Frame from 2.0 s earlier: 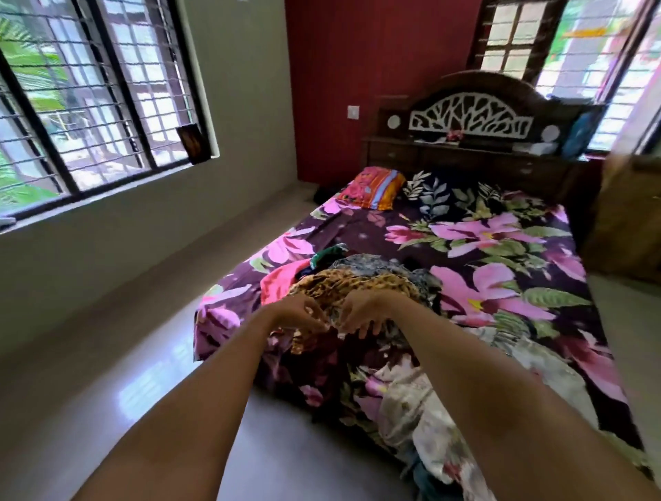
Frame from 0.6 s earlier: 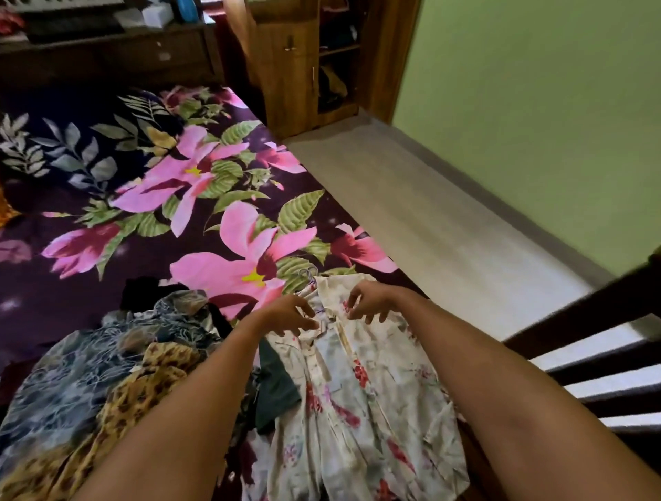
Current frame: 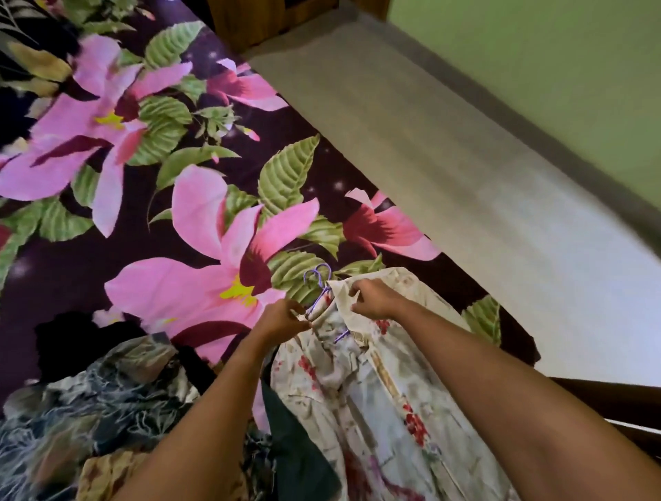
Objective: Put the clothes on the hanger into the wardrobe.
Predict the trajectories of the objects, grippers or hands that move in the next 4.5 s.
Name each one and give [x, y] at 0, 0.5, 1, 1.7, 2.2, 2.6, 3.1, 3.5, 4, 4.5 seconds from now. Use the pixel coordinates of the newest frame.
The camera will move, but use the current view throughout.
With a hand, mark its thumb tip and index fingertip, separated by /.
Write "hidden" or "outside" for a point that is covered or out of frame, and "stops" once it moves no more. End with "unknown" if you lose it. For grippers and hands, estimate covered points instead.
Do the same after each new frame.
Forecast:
white floral shirt on a purple hanger: [387, 398] [392, 406] [390, 401] [419, 443] outside hidden hidden hidden hidden outside
left hand: [308, 326]/[301, 316] [304, 327]/[297, 316] [311, 318]/[308, 313] [378, 368]/[380, 351] unknown
right hand: [355, 305]/[352, 293] [347, 285]/[341, 276] [356, 293]/[351, 292] [477, 348]/[476, 349] unknown

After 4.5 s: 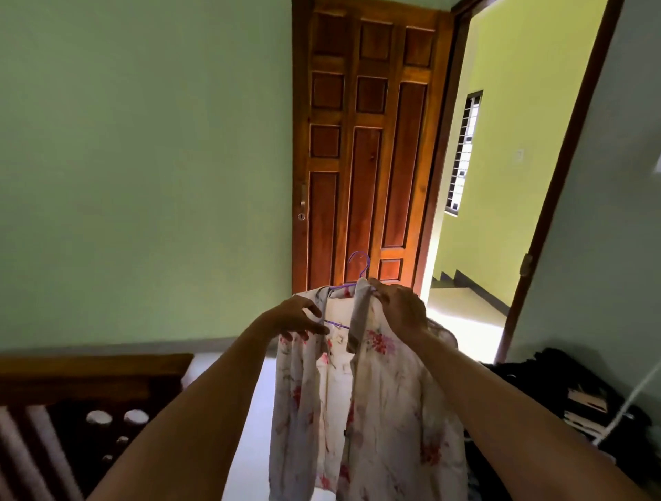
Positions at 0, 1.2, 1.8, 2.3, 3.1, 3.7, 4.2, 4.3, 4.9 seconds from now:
white floral shirt on a purple hanger: [367, 408] [264, 256] [146, 247] [57, 237] outside outside outside outside outside
left hand: [328, 327]/[320, 314] [227, 235]/[218, 233] [115, 229]/[107, 227] [21, 219]/[11, 219] outside outside outside outside outside
right hand: [371, 285]/[369, 277] [238, 217]/[236, 216] [126, 208]/[126, 206] [32, 197]/[31, 198] outside outside outside outside outside

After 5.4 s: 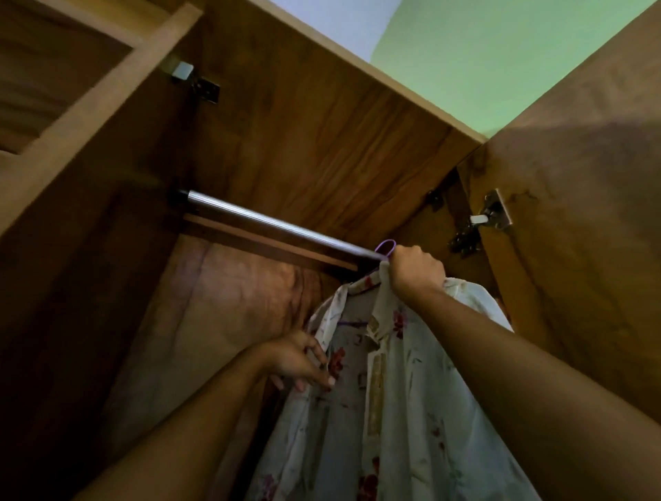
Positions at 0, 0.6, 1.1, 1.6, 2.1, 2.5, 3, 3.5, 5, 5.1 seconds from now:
white floral shirt on a purple hanger: [387, 408] [381, 424] outside stops
left hand: [335, 382]/[327, 363] [338, 403]/[329, 387] outside/[399, 488] unknown
right hand: [390, 258]/[395, 256] [387, 286]/[385, 274] [432, 449]/[427, 399] unknown

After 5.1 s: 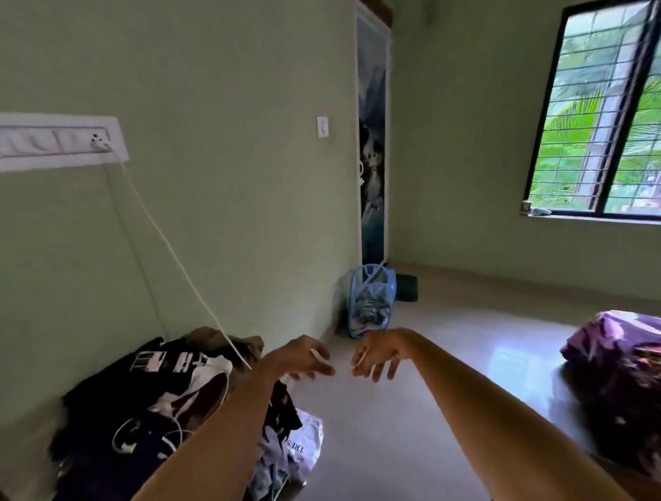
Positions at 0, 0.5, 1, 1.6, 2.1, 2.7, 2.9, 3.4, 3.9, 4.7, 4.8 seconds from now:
left hand: [337, 373]/[329, 361] [384, 301]/[382, 296] [421, 268]/[423, 267] [503, 242]/[504, 242] [583, 250]/[591, 250] outside outside outside outside outside outside
right hand: [354, 373]/[356, 367] [398, 300]/[402, 300] [435, 268]/[439, 271] [513, 246]/[517, 248] [598, 253]/[602, 258] outside outside outside outside outside outside

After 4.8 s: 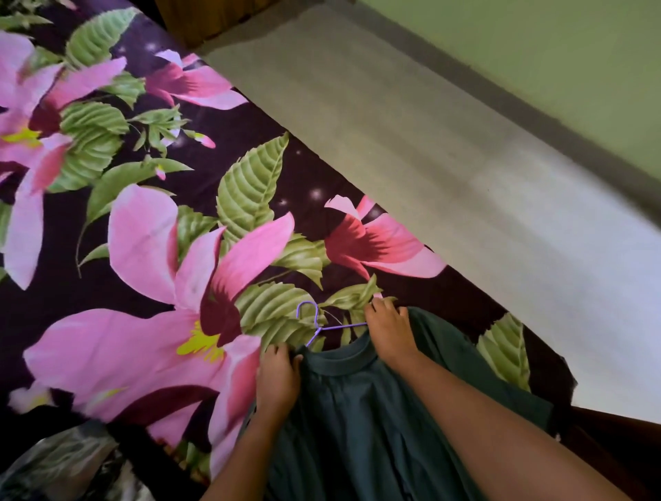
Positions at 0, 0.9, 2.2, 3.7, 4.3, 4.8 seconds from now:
dark green T-shirt on a purple hanger: [372, 429] outside hidden hidden hidden hidden
left hand: [296, 354]/[291, 356] [341, 370]/[341, 362] unknown
right hand: [376, 314]/[368, 300] [431, 358]/[437, 354] unknown

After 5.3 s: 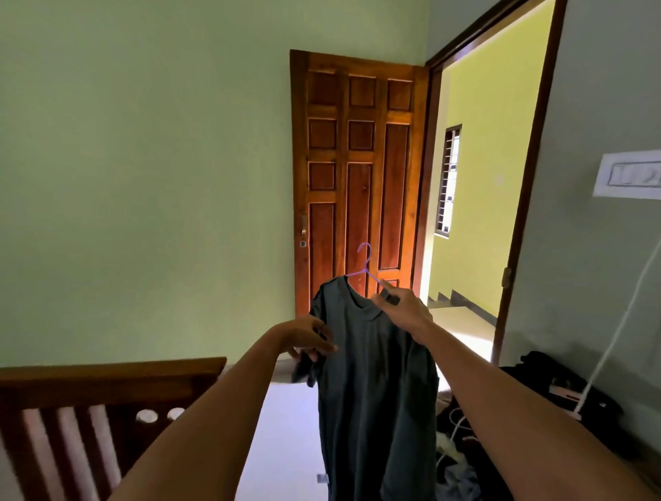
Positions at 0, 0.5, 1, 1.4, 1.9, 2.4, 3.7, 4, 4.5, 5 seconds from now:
dark green T-shirt on a purple hanger: [374, 398] [353, 307] [290, 275] [230, 277] [154, 264] [86, 259] outside outside outside outside
left hand: [335, 346]/[330, 335] [317, 281]/[313, 278] [264, 258]/[260, 257] [207, 261]/[200, 261] [135, 247]/[127, 248] [62, 242]/[53, 243] outside outside outside outside
right hand: [371, 290]/[376, 279] [343, 257]/[347, 248] [276, 238]/[276, 232] [219, 243]/[216, 239] [146, 229]/[142, 226] [71, 224]/[66, 221] outside outside outside outside

